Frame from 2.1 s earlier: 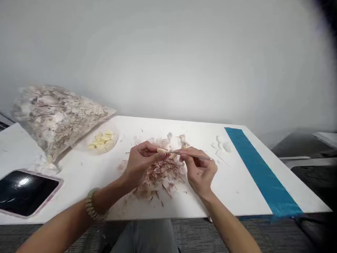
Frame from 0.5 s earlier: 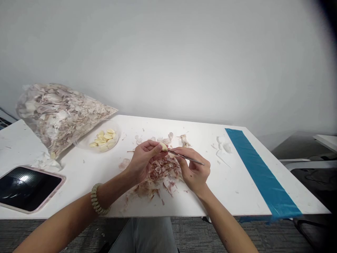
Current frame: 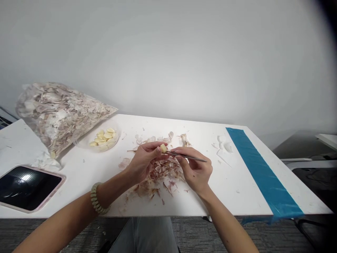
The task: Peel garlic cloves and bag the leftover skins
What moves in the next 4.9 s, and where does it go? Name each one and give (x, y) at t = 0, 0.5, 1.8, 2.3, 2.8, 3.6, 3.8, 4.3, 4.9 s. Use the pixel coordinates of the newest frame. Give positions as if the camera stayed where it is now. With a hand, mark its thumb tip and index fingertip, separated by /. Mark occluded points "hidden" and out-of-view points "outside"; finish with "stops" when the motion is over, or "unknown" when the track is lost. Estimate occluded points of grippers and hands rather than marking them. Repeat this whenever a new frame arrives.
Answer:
peeled garlic clove: (163, 148) (164, 149) (160, 151) (125, 136) (99, 136) hidden hidden hidden hidden
garlic bulb core with dry stalk: (185, 141) (185, 141) (185, 141) (185, 141) (185, 141) (184, 142) (175, 143) (169, 146) (165, 145)
left hand: (163, 147)/(167, 146) (163, 147)/(167, 147) (166, 154)/(167, 152) (129, 142)/(132, 132) (101, 140)/(105, 132) (171, 148)/(171, 142) (174, 146)/(170, 147) (164, 143)/(161, 152) (161, 146)/(165, 142)

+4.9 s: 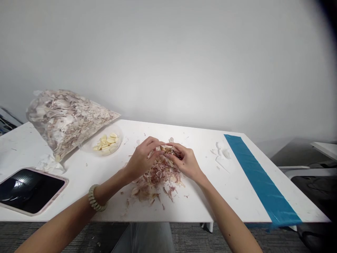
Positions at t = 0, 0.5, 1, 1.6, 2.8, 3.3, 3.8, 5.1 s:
garlic bulb core with dry stalk: (166, 150) (169, 153) (171, 152) (163, 165) stops
small garlic clove with pinkish skin: hidden hidden (156, 144) (153, 142) (162, 154) (164, 151) (163, 149) (164, 153)
left hand: (162, 151)/(166, 147) (161, 152)/(167, 149) (156, 143)/(159, 141) (155, 141)/(157, 140) (162, 156)/(163, 152) (163, 154)/(169, 147) (163, 151)/(164, 148) (166, 158)/(164, 151)
right hand: (167, 154)/(165, 146) (167, 156)/(163, 148) (167, 156)/(165, 149) (179, 143)/(177, 140) (162, 158)/(161, 153) (167, 152)/(163, 150) (171, 148)/(163, 149) (174, 155)/(170, 153)

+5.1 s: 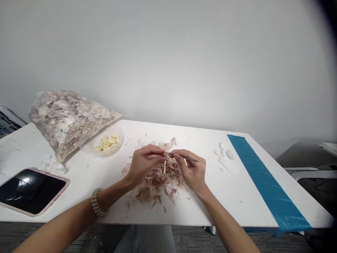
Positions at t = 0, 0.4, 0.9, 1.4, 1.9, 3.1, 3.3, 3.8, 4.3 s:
small garlic clove with pinkish skin: (165, 154) (165, 154) (166, 155) (162, 151) (161, 149) (166, 155) stops
left hand: (167, 160)/(165, 153) (166, 160)/(165, 154) (166, 161)/(166, 155) (165, 156)/(161, 150) (163, 152)/(162, 145) (167, 159)/(169, 153) (167, 157)/(168, 153) (167, 158)/(167, 151) (164, 158)/(171, 155)
right hand: (176, 157)/(171, 155) (174, 158)/(170, 156) (174, 159)/(171, 154) (178, 157)/(175, 151) (178, 155)/(175, 150) (179, 155)/(175, 149) (180, 155)/(177, 148) (179, 157)/(178, 147) (179, 154)/(175, 148)

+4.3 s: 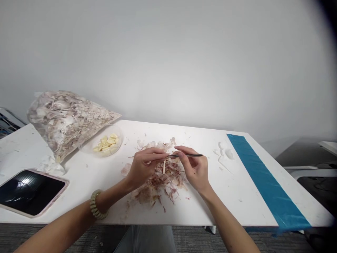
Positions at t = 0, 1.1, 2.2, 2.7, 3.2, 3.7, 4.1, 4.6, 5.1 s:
metal tweezers: (185, 155) (185, 157) (186, 156) (186, 156) (185, 156) (182, 157) (184, 158) (183, 159) (182, 164)
small garlic clove with pinkish skin: (166, 156) (165, 154) (165, 155) (165, 156) (164, 153) (162, 150) (164, 152) (161, 154) (164, 155)
left hand: (163, 158)/(170, 155) (163, 154)/(165, 152) (162, 156)/(168, 155) (162, 158)/(168, 157) (165, 156)/(165, 152) (162, 153)/(162, 147) (165, 157)/(163, 150) (165, 158)/(162, 151) (166, 159)/(161, 156)
right hand: (179, 154)/(174, 148) (179, 156)/(175, 148) (178, 155)/(174, 149) (180, 152)/(173, 148) (179, 153)/(174, 147) (175, 157)/(171, 151) (175, 158)/(171, 154) (176, 158)/(171, 155) (174, 161)/(170, 158)

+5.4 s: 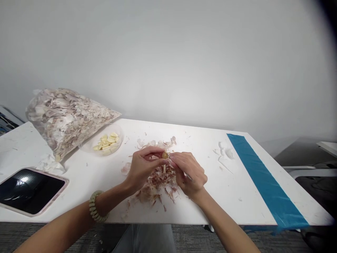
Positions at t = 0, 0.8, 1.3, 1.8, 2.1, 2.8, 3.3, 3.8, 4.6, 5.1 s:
metal tweezers: (182, 169) (183, 172) (182, 175) (183, 160) (184, 158) (184, 160) stops
small garlic clove with pinkish skin: (165, 155) (165, 152) (156, 144) (163, 152) (163, 153) (164, 155) (164, 156) (161, 151) (164, 155) (164, 156)
left hand: (168, 161)/(164, 152) (165, 154)/(164, 150) (157, 143)/(157, 144) (163, 150)/(164, 150) (167, 156)/(164, 150) (167, 160)/(166, 153) (168, 161)/(166, 154) (164, 152)/(163, 149) (169, 162)/(166, 155) (168, 162)/(166, 155)
right hand: (172, 165)/(169, 160) (174, 167)/(169, 164) (171, 170)/(166, 168) (176, 158)/(172, 155) (177, 158)/(173, 155) (176, 159)/(172, 156) (178, 159)/(172, 158) (176, 161)/(170, 160) (179, 159)/(173, 157) (176, 160)/(172, 159)

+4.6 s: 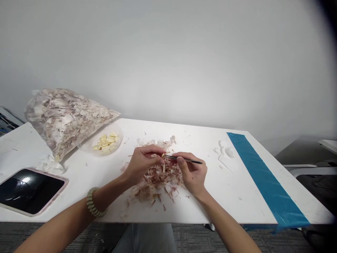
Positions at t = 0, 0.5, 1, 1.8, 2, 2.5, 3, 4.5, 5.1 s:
left hand: (168, 161)/(165, 154) (167, 161)/(165, 154) (167, 160)/(165, 153) (167, 160)/(163, 152) (167, 159)/(163, 151) (166, 158)/(166, 152) (167, 159)/(166, 154) (161, 150)/(161, 149) (163, 154)/(162, 152)
right hand: (178, 158)/(172, 156) (175, 160)/(171, 158) (177, 159)/(171, 159) (176, 160)/(171, 159) (176, 162)/(171, 161) (177, 159)/(173, 156) (176, 160)/(172, 158) (174, 164)/(168, 163) (175, 160)/(170, 157)

